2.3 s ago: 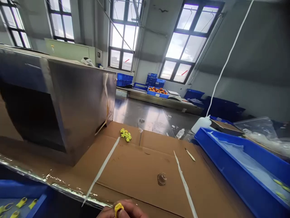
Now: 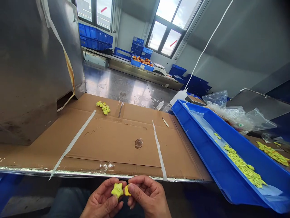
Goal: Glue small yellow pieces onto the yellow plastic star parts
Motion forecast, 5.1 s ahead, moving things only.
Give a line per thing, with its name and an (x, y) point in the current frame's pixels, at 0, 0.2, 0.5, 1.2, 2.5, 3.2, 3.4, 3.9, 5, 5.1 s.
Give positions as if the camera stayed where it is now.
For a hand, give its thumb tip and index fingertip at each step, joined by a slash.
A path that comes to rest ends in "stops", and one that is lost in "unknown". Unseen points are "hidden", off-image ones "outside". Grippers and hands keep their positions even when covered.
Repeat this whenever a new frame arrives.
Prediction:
yellow plastic star: hidden hidden (118, 192) (119, 195) (120, 190) (114, 169) (113, 170) (114, 170) (115, 177) (116, 183)
small yellow plastic piece: (127, 191) (126, 191) (127, 191) (128, 192) (137, 183) hidden hidden hidden (138, 157) (129, 173)
right hand: (129, 186)/(129, 183) (128, 186)/(128, 184) (128, 188)/(129, 185) (129, 185)/(129, 187) (138, 177)/(136, 179) (141, 138)/(139, 139) (141, 137)/(139, 139) (141, 138)/(139, 139) (138, 152)/(139, 152) (130, 164)/(132, 163)

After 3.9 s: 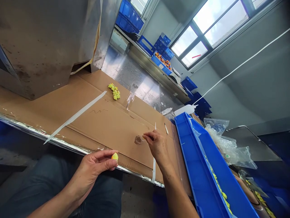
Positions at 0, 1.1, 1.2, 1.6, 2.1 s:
yellow plastic star: (115, 157) (118, 166) (119, 172) stops
small yellow plastic piece: hidden (148, 155) (138, 167) (128, 172) (129, 170)
left hand: (119, 159)/(119, 151) (120, 169)/(120, 156) (120, 174)/(120, 162) (121, 182)/(118, 166) (122, 179)/(118, 166)
right hand: (145, 135)/(142, 135) (149, 149)/(148, 149) (142, 159)/(141, 158) (129, 166)/(129, 167) (130, 163)/(131, 166)

